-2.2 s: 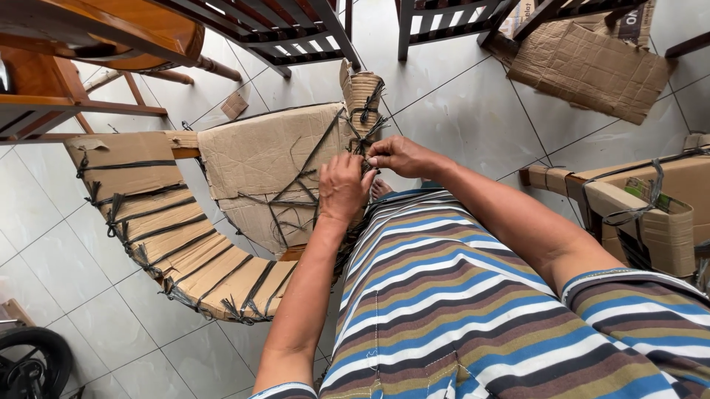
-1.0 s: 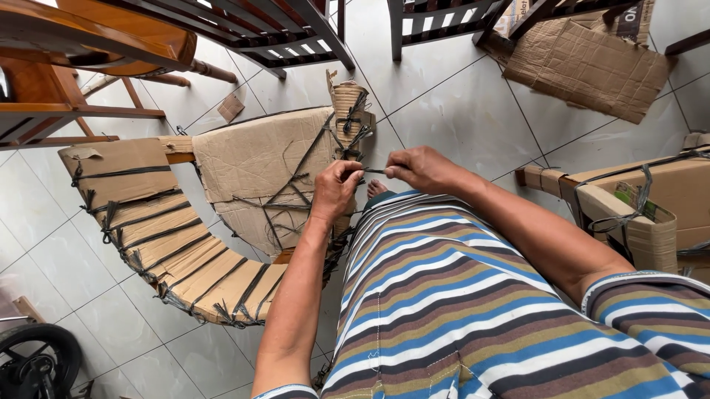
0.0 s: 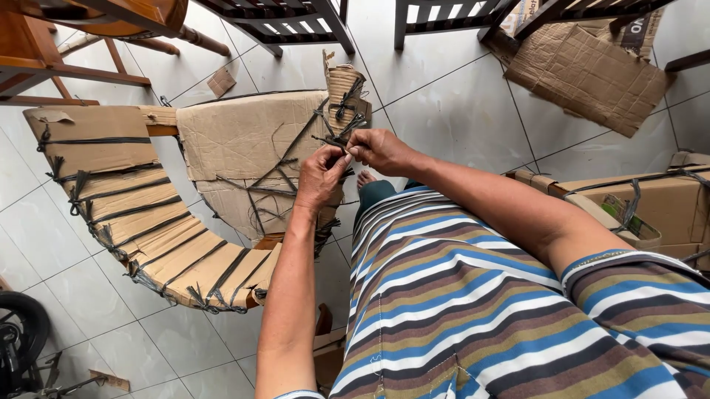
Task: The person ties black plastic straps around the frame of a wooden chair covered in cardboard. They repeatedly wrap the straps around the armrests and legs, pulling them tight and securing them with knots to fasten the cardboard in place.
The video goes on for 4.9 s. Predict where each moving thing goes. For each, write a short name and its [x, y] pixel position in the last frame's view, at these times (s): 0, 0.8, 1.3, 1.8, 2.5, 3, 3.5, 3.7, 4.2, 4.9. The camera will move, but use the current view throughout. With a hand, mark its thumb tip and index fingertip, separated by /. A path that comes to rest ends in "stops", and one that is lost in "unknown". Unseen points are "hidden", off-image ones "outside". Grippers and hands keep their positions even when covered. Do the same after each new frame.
black plastic strap: [343, 149] [336, 144] [338, 151] [339, 154] [344, 164] [346, 164] [347, 163] [347, 163] hidden hidden
left hand: [350, 156]/[348, 156] [338, 153]/[333, 138] [344, 163]/[325, 138] [340, 164]/[324, 136] [335, 174]/[336, 169] [344, 168]/[343, 167] [335, 171]/[335, 171] [333, 171]/[332, 170] [358, 259]/[359, 256] [180, 313]/[179, 318]
right hand: [349, 147]/[347, 151] [346, 148]/[345, 149] [346, 149]/[342, 150] [346, 155]/[346, 155] [348, 161]/[348, 167] [349, 160]/[348, 162] [357, 147]/[360, 154] [355, 147]/[359, 154] [499, 192]/[503, 193] [410, 198]/[411, 196]

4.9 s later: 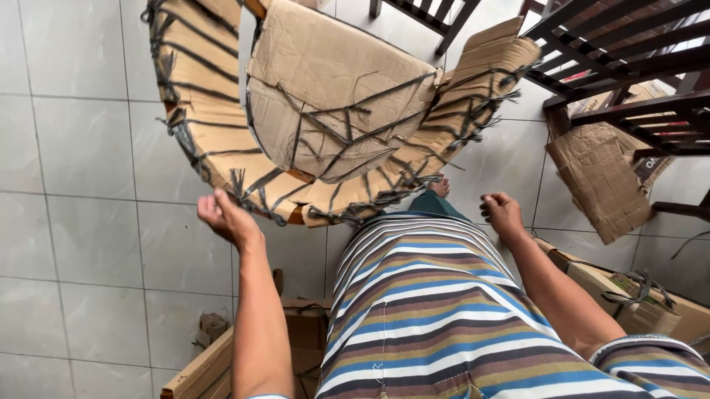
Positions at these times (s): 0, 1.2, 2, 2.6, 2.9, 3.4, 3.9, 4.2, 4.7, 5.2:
black plastic strap: [308, 145] [308, 145] [306, 155] [294, 135] [294, 135] [310, 144] [297, 128] [300, 150] [239, 241] [207, 223]
left hand: [219, 193]/[207, 198] [218, 161]/[192, 171] [222, 158]/[193, 171] [225, 170]/[195, 156] [222, 147]/[176, 127] [221, 136]/[182, 119] [221, 143]/[179, 121] [238, 159]/[210, 132] [243, 243]/[255, 245] [154, 217]/[172, 210]
right hand: [486, 197]/[483, 196] [332, 152]/[332, 154] [321, 158]/[327, 159] [318, 160]/[321, 162] [333, 150]/[335, 150] [322, 149]/[334, 147] [328, 137]/[334, 139] [302, 153]/[312, 162] [231, 251]/[234, 220] [237, 230]/[238, 231]

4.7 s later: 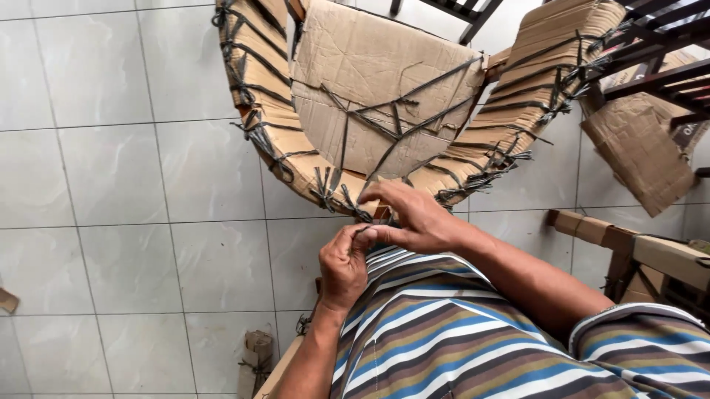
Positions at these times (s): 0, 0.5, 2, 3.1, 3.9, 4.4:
black plastic strap: [364, 227] [320, 214] [425, 108] [343, 164] [305, 152] [281, 177]
left hand: [367, 229]/[376, 230] [266, 213]/[281, 204] [328, 204]/[349, 213] [325, 204]/[325, 201] [249, 216]/[252, 227] [269, 181]/[276, 182]
right hand: [366, 236]/[358, 205] [363, 215]/[361, 216] [418, 102]/[419, 109] [334, 158]/[335, 160] [345, 116]/[352, 125] [294, 171]/[298, 177]

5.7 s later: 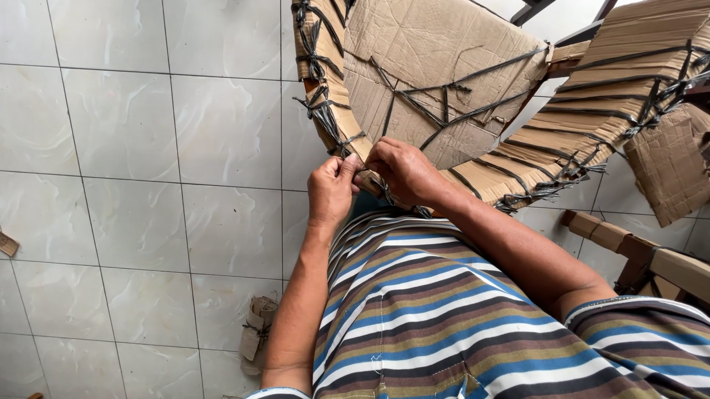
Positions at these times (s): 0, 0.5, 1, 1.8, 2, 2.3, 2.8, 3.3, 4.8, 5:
black plastic strap: [362, 167] [355, 167] [349, 171] [359, 173] [362, 168] [363, 164] [370, 158] [363, 147] [360, 148] [359, 151]
left hand: [354, 155]/[359, 172] [347, 153]/[354, 171] [340, 157]/[356, 168] [360, 182]/[355, 182] [348, 190]/[346, 197] [337, 193]/[337, 202] [362, 152]/[365, 156] [371, 155]/[369, 153] [362, 163]/[348, 144] [360, 166]/[348, 145]
right hand: [369, 167]/[373, 165] [368, 176]/[358, 162] [357, 186]/[356, 180] [363, 168]/[358, 169] [374, 149]/[370, 141] [385, 139]/[382, 130] [383, 146]/[376, 134] [367, 124]/[357, 123] [366, 154]/[365, 153] [366, 155]/[363, 150]

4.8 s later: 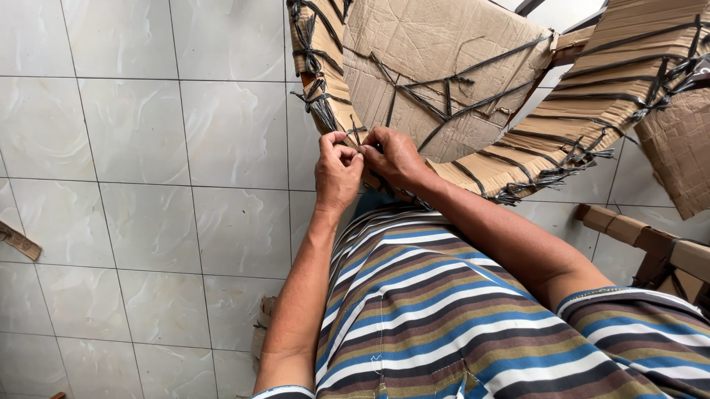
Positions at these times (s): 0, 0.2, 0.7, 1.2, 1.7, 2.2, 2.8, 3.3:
black plastic strap: [358, 142] [357, 145] [357, 150] [359, 153] [361, 152] [364, 154] [385, 167] [385, 167]
left hand: [360, 157]/[345, 138] [358, 159]/[345, 138] [356, 161]/[345, 138] [351, 154]/[350, 154] [356, 157]/[355, 153] [354, 158]/[353, 160] [333, 180]/[333, 180] [431, 336]/[378, 312]
right hand: [364, 147]/[363, 146] [363, 148]/[360, 143] [364, 155]/[361, 150] [364, 153]/[362, 152] [365, 153]/[363, 155] [363, 147]/[364, 145] [432, 132]/[428, 125] [520, 147]/[512, 141]

